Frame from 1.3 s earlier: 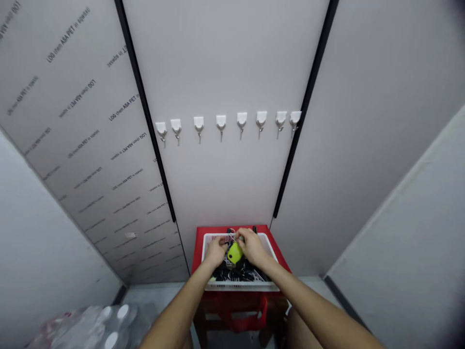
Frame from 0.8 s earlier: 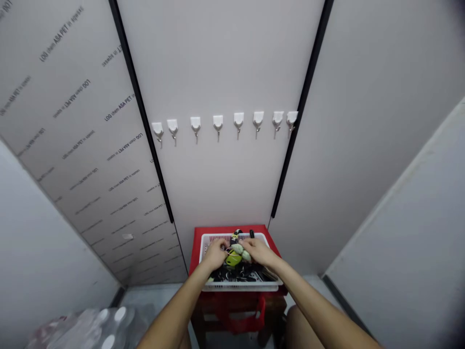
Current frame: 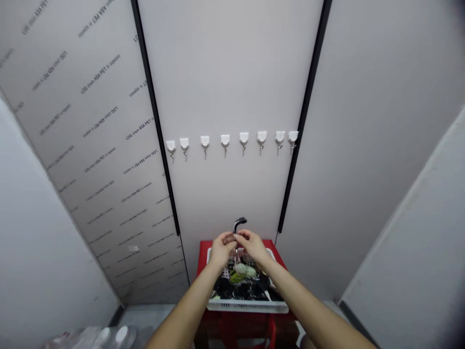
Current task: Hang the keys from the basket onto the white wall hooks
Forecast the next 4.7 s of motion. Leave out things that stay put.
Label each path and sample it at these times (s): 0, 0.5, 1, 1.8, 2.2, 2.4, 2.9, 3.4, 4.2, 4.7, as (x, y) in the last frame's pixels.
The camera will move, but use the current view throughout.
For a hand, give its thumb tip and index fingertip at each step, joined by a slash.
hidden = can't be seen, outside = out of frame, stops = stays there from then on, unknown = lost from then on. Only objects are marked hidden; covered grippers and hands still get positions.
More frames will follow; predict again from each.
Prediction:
keychain with green charms and black strap: (242, 267) (210, 223) (176, 203) stops
small bunch of black-headed keys: hidden hidden hidden (215, 270) (219, 274) (228, 255) (228, 247) (217, 235) (189, 187) (186, 168)
left hand: (237, 245)/(235, 235) (208, 192)/(206, 183) (174, 177)/(172, 173) (190, 222)/(191, 211) (214, 266)/(220, 256) (226, 266)/(231, 256) (225, 247)/(226, 243) (215, 234)/(215, 234) (185, 192)/(187, 184) (181, 175)/(182, 164)
right hand: (235, 235)/(233, 236) (199, 175)/(201, 172) (164, 164)/(167, 162) (218, 276)/(218, 273) (225, 277)/(221, 272) (230, 249)/(228, 249) (227, 241)/(223, 241) (222, 233)/(219, 229) (191, 177)/(193, 181) (189, 159)/(188, 158)

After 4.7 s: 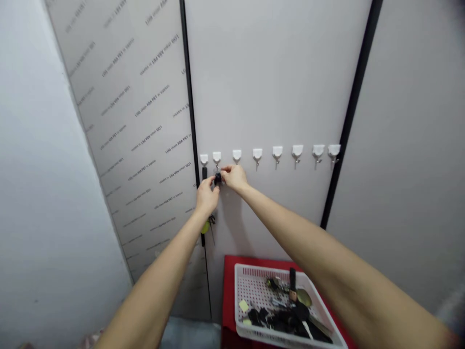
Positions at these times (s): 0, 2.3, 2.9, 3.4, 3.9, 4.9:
brass key bunch on large ring: (287, 292) hidden hidden (258, 210) (241, 181) (241, 182)

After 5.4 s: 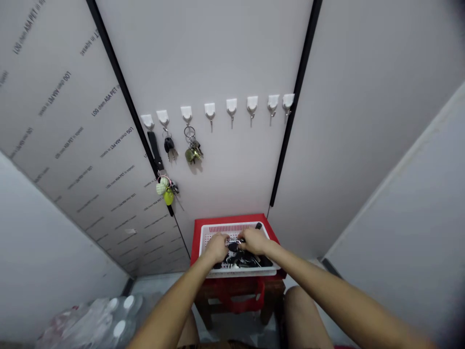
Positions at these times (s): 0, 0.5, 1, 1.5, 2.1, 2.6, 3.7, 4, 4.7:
black keys with silver clip: (234, 245) (235, 240) (227, 205) (216, 150) (213, 149) stops
black fob with leather strap: (258, 228) (258, 228) (258, 228) (258, 228) (258, 228) (254, 249) (232, 149) stops
left hand: (226, 248)/(229, 239) (232, 228)/(235, 228) (220, 179)/(218, 174) (210, 133)/(208, 123) (221, 208)/(223, 202) (240, 251)/(242, 240) (233, 148)/(233, 144) (231, 166)/(232, 159) (220, 235)/(223, 227)
right hand: (242, 243)/(239, 242) (234, 229)/(231, 228) (221, 191)/(221, 189) (211, 131)/(213, 136) (232, 193)/(229, 191) (250, 239)/(251, 237) (235, 126)/(236, 121) (233, 118)/(234, 113) (240, 150)/(233, 146)

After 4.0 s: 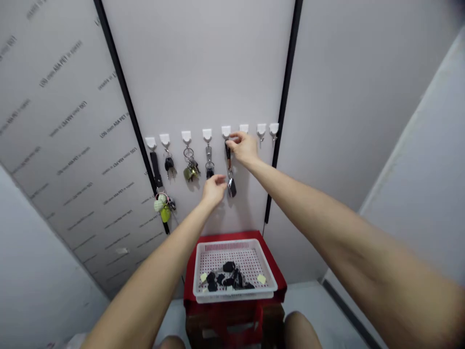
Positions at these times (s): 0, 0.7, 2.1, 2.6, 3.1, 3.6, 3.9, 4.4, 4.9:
round black-headed keys on ring: (229, 267) (229, 267) (240, 149) (243, 157) stops
large bunch of black-headed keys: (227, 282) (227, 282) (227, 282) (227, 282) (229, 280) (229, 255) (234, 237) (245, 219) (264, 152)
left hand: (226, 185)/(227, 178) (216, 252)/(219, 245) (238, 172)/(239, 167) (221, 279)/(225, 266) (217, 282)/(222, 275) (223, 257)/(225, 252) (228, 231)/(228, 235) (238, 214)/(242, 218) (249, 190)/(254, 186)
right hand: (228, 142)/(229, 138) (234, 170)/(228, 166) (246, 138)/(245, 140) (245, 251)/(239, 247) (242, 277)/(236, 273) (235, 262)/(235, 254) (237, 241)/(241, 235) (248, 216)/(246, 218) (270, 143)/(267, 147)

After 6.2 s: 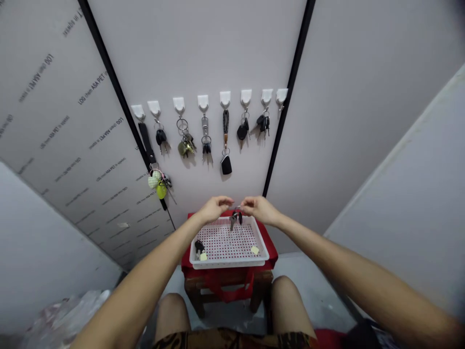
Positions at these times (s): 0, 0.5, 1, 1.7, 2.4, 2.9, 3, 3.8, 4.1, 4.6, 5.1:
keychain with green charms and black strap: (158, 180) (158, 180) (158, 180) (158, 180) (161, 174) (143, 175) (174, 197) (213, 234) stops
small bunch of black-headed keys: (161, 138) (161, 138) (161, 138) (161, 138) (154, 129) (166, 132) (180, 158) hidden hidden hidden hidden
brass key bunch on large ring: (186, 142) (186, 142) (186, 142) (186, 142) (176, 137) (181, 117) (197, 152) (232, 230) stops
black keys with silver clip: (206, 142) (206, 142) (206, 142) (206, 142) (206, 142) (206, 142) (206, 142) (209, 140) (209, 108) (205, 142) (202, 79)
black fob with leather strap: (226, 145) (226, 145) (226, 145) (226, 145) (226, 145) (226, 145) (226, 145) (226, 142) (240, 133) (237, 172) (234, 203)
black and metal keys on ring: (236, 216) (279, 126) stops
left hand: (229, 210)/(235, 206) (274, 148)/(279, 133) (235, 173)/(234, 164) (194, 140)/(165, 103) (146, 132)/(150, 137) (155, 127)/(152, 135) (173, 159)/(174, 167) (213, 146)/(208, 143) (207, 100)/(209, 102) (206, 140)/(207, 146) (200, 66)/(198, 70)
right hand: (240, 210)/(241, 213) (287, 109)/(288, 110) (273, 144)/(268, 143) (195, 141)/(212, 98) (178, 123)/(180, 128) (181, 103)/(180, 106) (194, 145)/(192, 147) (223, 122)/(225, 128) (228, 99)/(230, 112) (228, 152)/(231, 162) (232, 191)/(229, 197)

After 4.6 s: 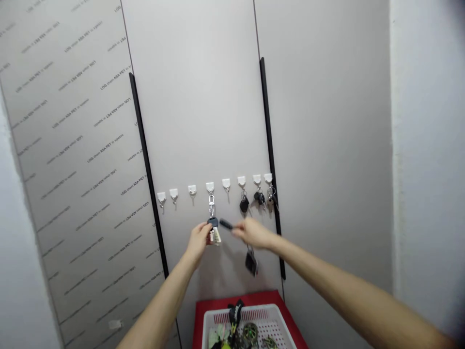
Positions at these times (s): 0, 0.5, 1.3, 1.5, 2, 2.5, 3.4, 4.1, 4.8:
black keys with silver clip: (213, 222) (210, 179) (230, 237) (241, 310) hidden hidden hidden hidden hidden
black fob with leather strap: (244, 246) (247, 288) outside stops
round black-headed keys on ring: (244, 204) (244, 204) (241, 212) (245, 282) hidden hidden hidden hidden hidden
black and metal keys on ring: (272, 196) (272, 196) (272, 196) (272, 196) (272, 199) (264, 190) hidden hidden hidden
left hand: (214, 223)/(215, 226) (208, 175)/(207, 178) (224, 225)/(227, 220) (234, 292)/(240, 287) (264, 203)/(258, 196) (263, 190)/(264, 186) (215, 226)/(225, 252) (204, 225)/(213, 251) (197, 233)/(197, 217)
right hand: (233, 231)/(237, 240) (242, 271)/(240, 279) (239, 213)/(238, 218) (245, 267)/(245, 272) (272, 202)/(269, 192) (272, 190)/(266, 184) (243, 225)/(245, 251) (228, 219)/(229, 246) (233, 293)/(243, 308)

